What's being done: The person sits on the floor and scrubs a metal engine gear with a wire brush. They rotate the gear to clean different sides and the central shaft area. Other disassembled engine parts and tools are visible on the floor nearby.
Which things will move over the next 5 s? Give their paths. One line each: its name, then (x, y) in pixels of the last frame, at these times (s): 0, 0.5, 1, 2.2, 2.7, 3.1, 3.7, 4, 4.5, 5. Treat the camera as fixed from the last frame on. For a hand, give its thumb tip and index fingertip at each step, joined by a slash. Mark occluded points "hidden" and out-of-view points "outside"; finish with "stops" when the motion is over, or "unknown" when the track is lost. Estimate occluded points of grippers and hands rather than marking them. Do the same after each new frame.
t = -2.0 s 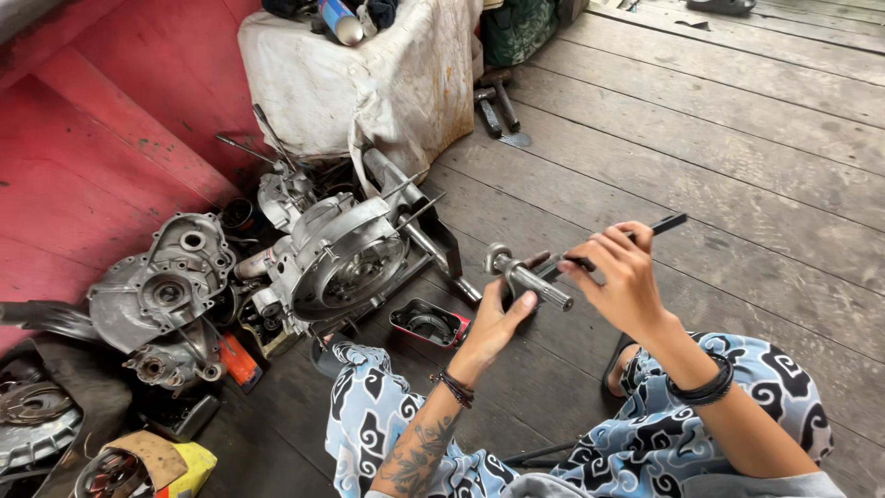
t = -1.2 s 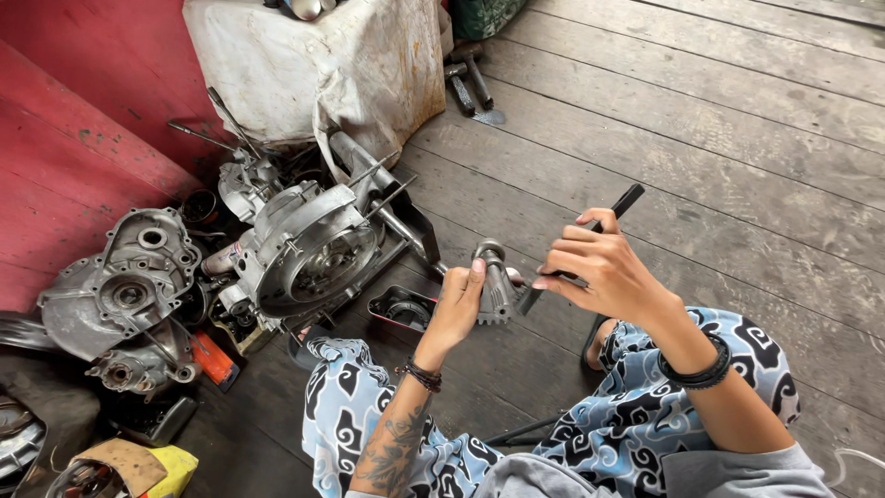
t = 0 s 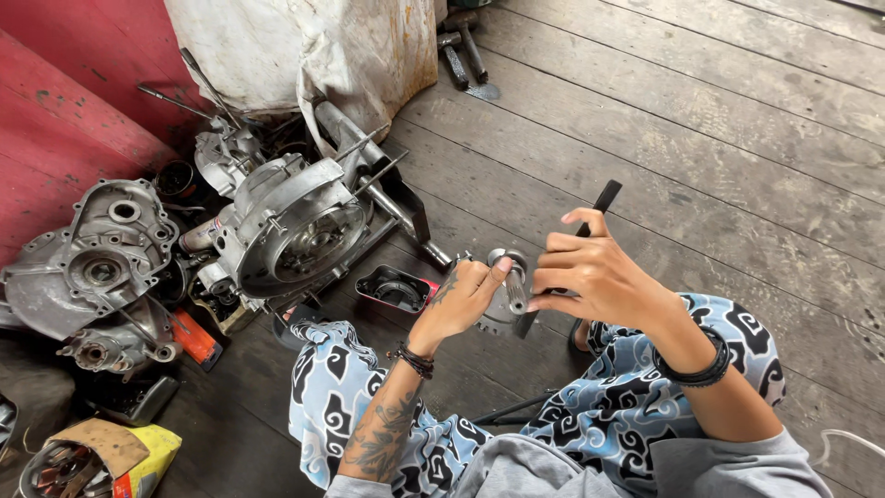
metal sector gear with shaft: (509, 290) (504, 293) (503, 281) (487, 259) (492, 257) (484, 249) (487, 244) (495, 246) (474, 261) (480, 255)
black wire brush: (568, 256) (586, 234) (590, 233) (601, 227) (600, 224) (599, 222) (598, 223) (595, 224) (605, 218) (540, 254)
left hand: (503, 260)/(477, 306) (497, 251)/(479, 296) (491, 250)/(473, 300) (469, 244)/(468, 285) (466, 245)/(465, 291) (459, 256)/(466, 267) (463, 215)/(491, 230) (473, 224)/(499, 229) (469, 248)/(500, 229) (495, 271)/(515, 243)
right hand: (520, 306)/(544, 292) (526, 279)/(556, 270) (522, 270)/(547, 263) (531, 253)/(556, 254) (533, 248)/(554, 248) (530, 239)/(552, 241) (524, 243)/(545, 248) (518, 256)/(544, 258) (539, 227)/(558, 228) (499, 260)/(497, 227)

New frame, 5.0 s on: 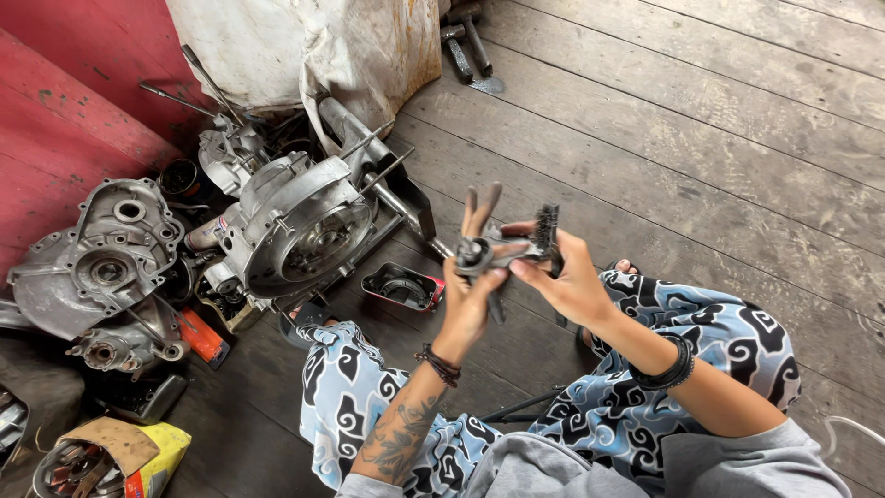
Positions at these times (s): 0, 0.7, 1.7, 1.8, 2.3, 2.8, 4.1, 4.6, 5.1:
metal sector gear with shaft: (491, 255) (510, 272) (495, 255) (486, 265) (497, 252) (511, 257) (516, 268) (514, 276) (478, 260)
black wire brush: (552, 252) (560, 232) (558, 261) (574, 249) (592, 235) (590, 230) (592, 216) (578, 223) (573, 228)
left hand: (507, 270)/(526, 242) (553, 307)/(534, 295) (502, 273)/(493, 260) (505, 277)/(486, 263) (522, 257)/(496, 240) (521, 269)/(505, 267) (495, 287)/(495, 285) (515, 297)/(500, 297) (489, 269)/(478, 267)
right hand: (509, 258)/(507, 224) (531, 242)/(529, 218) (524, 263)/(517, 256) (538, 245)/(533, 236) (555, 229)/(550, 221) (550, 232)/(547, 224) (553, 232)/(550, 223) (552, 230)/(543, 226) (549, 246)/(541, 237)

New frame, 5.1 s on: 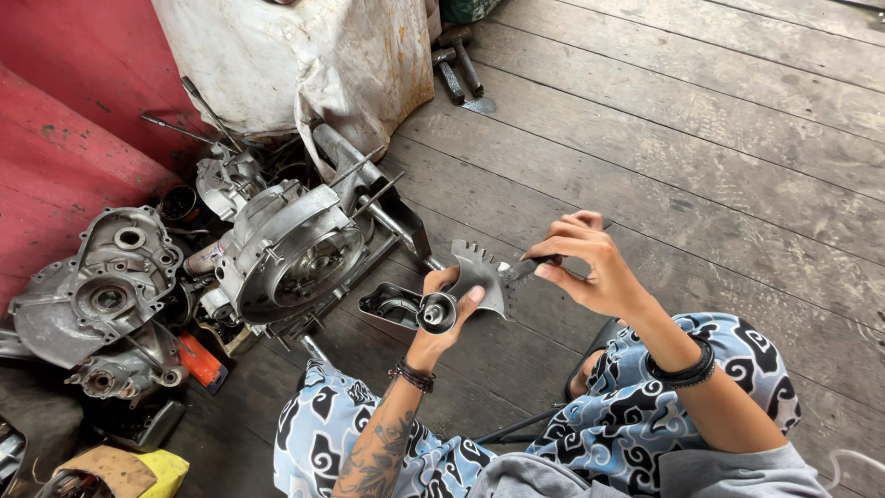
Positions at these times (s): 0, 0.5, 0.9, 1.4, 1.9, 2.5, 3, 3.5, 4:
black wire brush: (556, 252) (551, 258) (569, 250) (578, 251) (625, 239) (570, 228) (565, 255) (566, 268) (578, 254)
left hand: (478, 291)/(468, 289) (480, 296)/(456, 273) (471, 289)/(447, 269) (469, 283)/(447, 268) (488, 291)/(467, 274) (486, 288)/(472, 297) (486, 290)/(465, 277) (474, 290)/(445, 269) (485, 282)/(465, 304)
right hand: (533, 270)/(526, 260) (532, 281)/(527, 269) (545, 275)/(537, 263) (585, 246)/(567, 239) (664, 225)/(653, 219) (567, 248)/(549, 236) (532, 295)/(534, 272) (519, 325)/(522, 290) (527, 307)/(532, 273)

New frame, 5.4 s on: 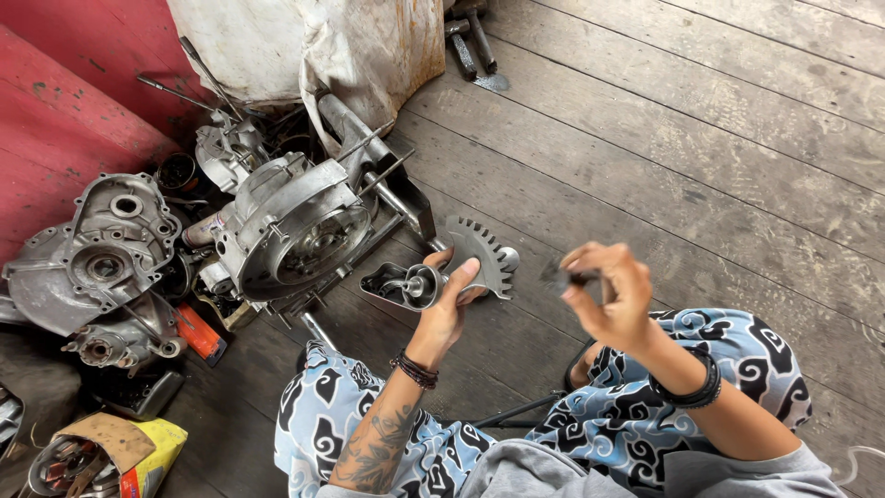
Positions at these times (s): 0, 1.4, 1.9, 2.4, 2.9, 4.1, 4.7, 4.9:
metal sector gear with shaft: (462, 257) (461, 266) (468, 282) (475, 285) (458, 290) (494, 310) (512, 401) (521, 420)
black wire brush: (574, 277) (565, 277) (574, 276) (571, 285) (581, 260) (577, 281) (616, 380) (636, 384)
left hand: (475, 256)/(459, 248) (473, 270)/(451, 257) (487, 296)/(462, 268) (491, 295)/(469, 276) (473, 306)/(452, 298) (523, 321)/(494, 325) (538, 412)/(510, 398) (542, 432)/(517, 433)
right hand: (564, 289)/(573, 272) (541, 278)/(548, 271) (552, 283)/(555, 267) (546, 296)/(552, 289) (562, 269)/(562, 257) (571, 290)/(564, 276) (587, 397)/(571, 382) (592, 413)/(582, 389)

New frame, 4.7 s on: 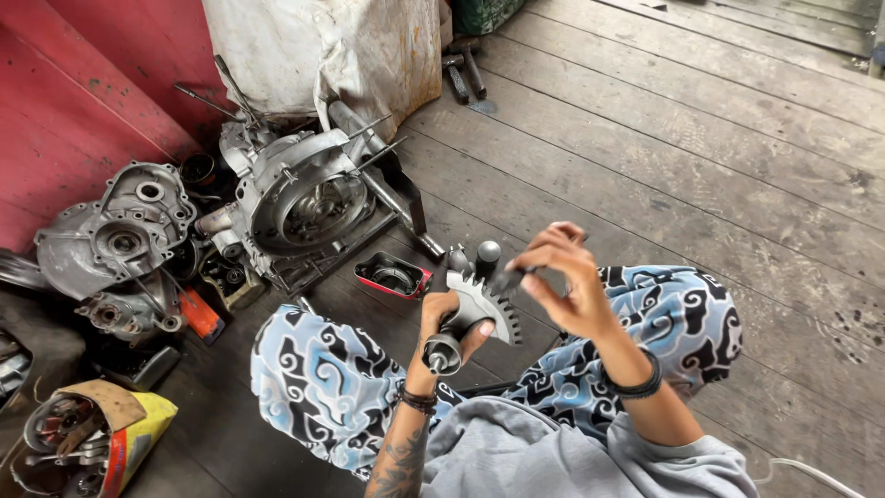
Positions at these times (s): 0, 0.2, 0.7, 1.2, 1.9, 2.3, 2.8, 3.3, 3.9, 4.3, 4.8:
metal sector gear with shaft: (470, 315) (477, 328) (490, 363) (498, 363) (510, 372) (515, 374) (511, 370) (504, 362) (511, 365) (475, 333) (465, 330)
black wire brush: (539, 263) (552, 261) (553, 277) (566, 279) (567, 289) (573, 283) (570, 287) (580, 273) (583, 278) (583, 285) (575, 280)
left hand: (492, 325)/(469, 313) (494, 335)/(474, 341) (513, 362)/(472, 375) (521, 358)/(487, 370) (533, 363)/(502, 372) (541, 368)/(506, 376) (535, 364)/(510, 368) (519, 360)/(510, 359) (532, 354)/(492, 367) (517, 368)/(479, 333) (502, 357)/(470, 333)
right hand: (518, 277)/(507, 271) (519, 284)/(516, 276) (517, 302)/(516, 296) (527, 316)/(525, 307) (537, 323)/(532, 316) (531, 315)/(530, 308) (533, 320)/(531, 310) (519, 304)/(523, 293) stops

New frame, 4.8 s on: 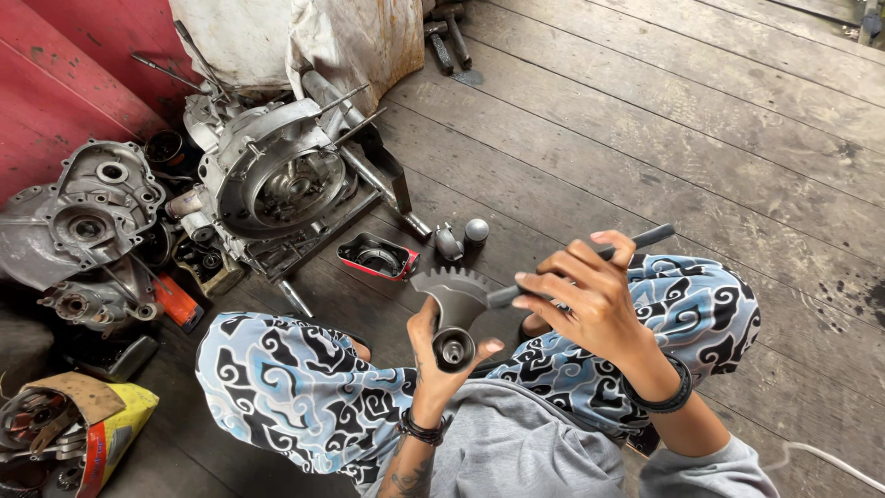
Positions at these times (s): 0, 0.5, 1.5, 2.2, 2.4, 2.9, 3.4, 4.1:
metal sector gear with shaft: (455, 311) (475, 318) (476, 315) (479, 315) (477, 315) (465, 318) (453, 315) (482, 330)
black wire brush: (579, 266) (577, 255) (563, 261) (564, 262) (570, 269) (579, 268) (578, 267) (547, 289)
left hand: (494, 342)/(460, 314) (512, 335)/(475, 322) (501, 318)/(474, 312) (499, 320)/(474, 322) (501, 318)/(476, 311) (489, 318)/(469, 315) (479, 324)/(446, 318) (470, 309)/(526, 322)
right hand: (515, 294)/(522, 284) (518, 278)/(522, 268) (507, 277)/(510, 270) (500, 275)/(510, 268) (503, 287)/(513, 276) (515, 282)/(524, 273) (524, 280)/(529, 269) (510, 315)/(520, 295)

